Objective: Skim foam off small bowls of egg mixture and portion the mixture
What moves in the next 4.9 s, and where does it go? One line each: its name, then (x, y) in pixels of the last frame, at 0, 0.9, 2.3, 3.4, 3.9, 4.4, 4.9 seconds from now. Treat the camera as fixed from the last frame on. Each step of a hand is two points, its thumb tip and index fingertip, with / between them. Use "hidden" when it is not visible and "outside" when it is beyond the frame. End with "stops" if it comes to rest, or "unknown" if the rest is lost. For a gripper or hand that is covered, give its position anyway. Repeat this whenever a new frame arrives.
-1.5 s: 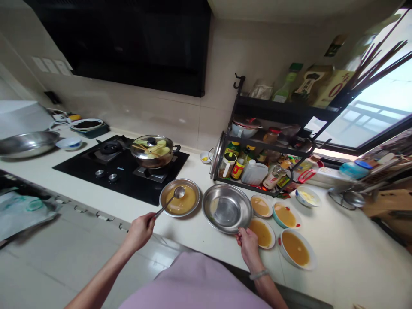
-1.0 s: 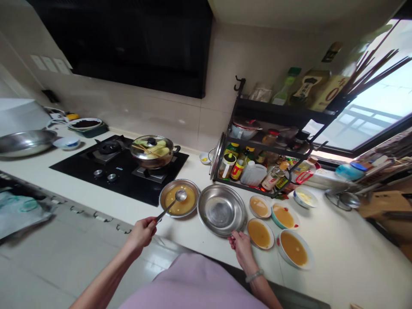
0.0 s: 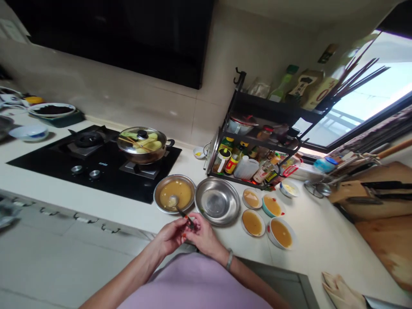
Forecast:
metal ladle with dark handle: (182, 213) (181, 193) (187, 213) (218, 220) (187, 219) (193, 211) (221, 210)
left hand: (188, 220)/(188, 219) (159, 211)/(161, 220) (161, 207)/(161, 213) stops
right hand: (187, 234)/(187, 218) (188, 199)/(185, 195) (200, 214)/(200, 211) (225, 227)/(225, 220) (193, 226)/(191, 220) (207, 211)/(208, 208) (233, 215)/(235, 211)

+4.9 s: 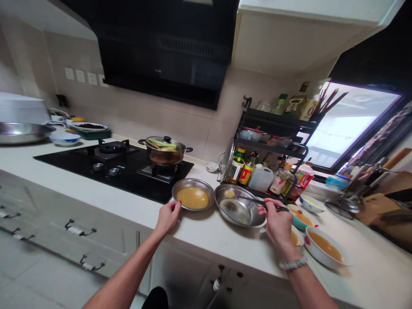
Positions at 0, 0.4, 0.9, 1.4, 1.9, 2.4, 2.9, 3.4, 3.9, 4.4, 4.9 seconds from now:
metal ladle with dark handle: (249, 199) (247, 205) (211, 205) (223, 198) (248, 206) (213, 203) (212, 202) (247, 200) (241, 200) (207, 203) (221, 198)
right hand: (265, 199)/(265, 199) (255, 217)/(253, 212) (222, 204)/(219, 204) (243, 198)/(244, 198) (260, 212)/(258, 208) (221, 208)/(217, 205) (230, 197)/(231, 199) (265, 200)/(266, 201) (250, 214)/(247, 208) (221, 201)/(220, 201) (240, 198)/(242, 198)

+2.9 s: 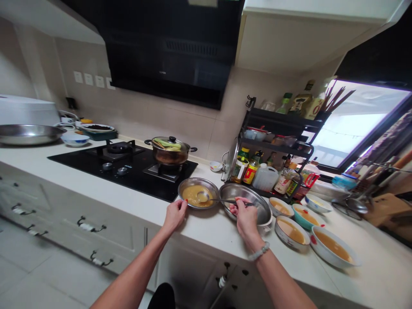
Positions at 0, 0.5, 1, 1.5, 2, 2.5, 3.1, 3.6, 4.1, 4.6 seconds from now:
metal ladle with dark handle: (218, 200) (252, 199) (247, 199) (212, 201) (227, 197) (256, 204) (217, 199) (215, 200) (248, 198) (248, 200)
right hand: (236, 195)/(237, 198) (270, 198)/(271, 199) (256, 212)/(253, 206) (226, 199)/(225, 200) (245, 196)/(247, 197) (269, 206)/(267, 205) (226, 205)/(222, 203) (231, 196)/(232, 197) (267, 198)/(268, 199) (258, 214)/(254, 208)

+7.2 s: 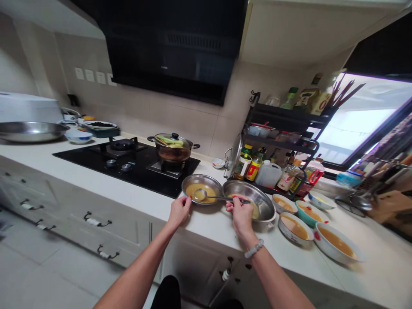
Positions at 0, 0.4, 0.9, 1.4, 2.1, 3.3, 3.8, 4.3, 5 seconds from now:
metal ladle with dark handle: (217, 197) (224, 197) (259, 198) (242, 195) (218, 198) (265, 203) (230, 197) (216, 201) (223, 198)
right hand: (233, 194)/(233, 196) (243, 196)/(244, 197) (278, 198)/(278, 200) (259, 207)/(256, 202) (234, 193)/(234, 196) (280, 207)/(278, 205) (242, 204)/(238, 201) (232, 197)/(230, 199) (238, 196)/(238, 199)

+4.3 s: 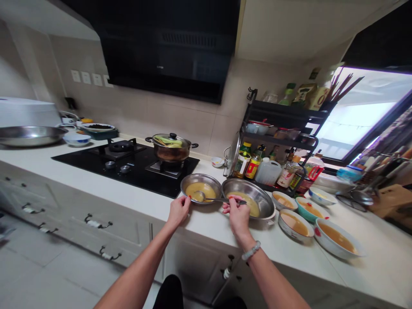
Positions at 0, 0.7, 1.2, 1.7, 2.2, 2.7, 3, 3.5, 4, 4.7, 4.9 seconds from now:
metal ladle with dark handle: (215, 200) (222, 197) (227, 195) (252, 192) (265, 204) (260, 205) (262, 200) (229, 194) (217, 195) (255, 190) (265, 195)
right hand: (230, 196)/(229, 197) (237, 194)/(237, 197) (245, 192)/(245, 193) (273, 191)/(274, 193) (281, 203)/(282, 203) (268, 210)/(264, 207) (269, 211)/(264, 207) (244, 194)/(241, 194) (233, 189)/(233, 191) (274, 184)/(276, 187) (280, 191)/(280, 193)

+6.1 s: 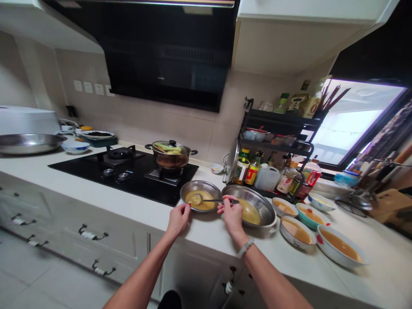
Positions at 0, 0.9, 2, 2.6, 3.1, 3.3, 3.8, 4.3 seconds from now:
metal ladle with dark handle: (212, 200) (258, 201) (219, 202) (229, 202) (266, 209) (266, 210) (223, 200) (223, 203)
right hand: (224, 196)/(223, 198) (277, 198)/(279, 200) (230, 200)/(228, 201) (248, 200)/(250, 202) (283, 210)/(281, 210) (275, 222)/(271, 218) (228, 206)/(224, 204) (239, 199)/(238, 202)

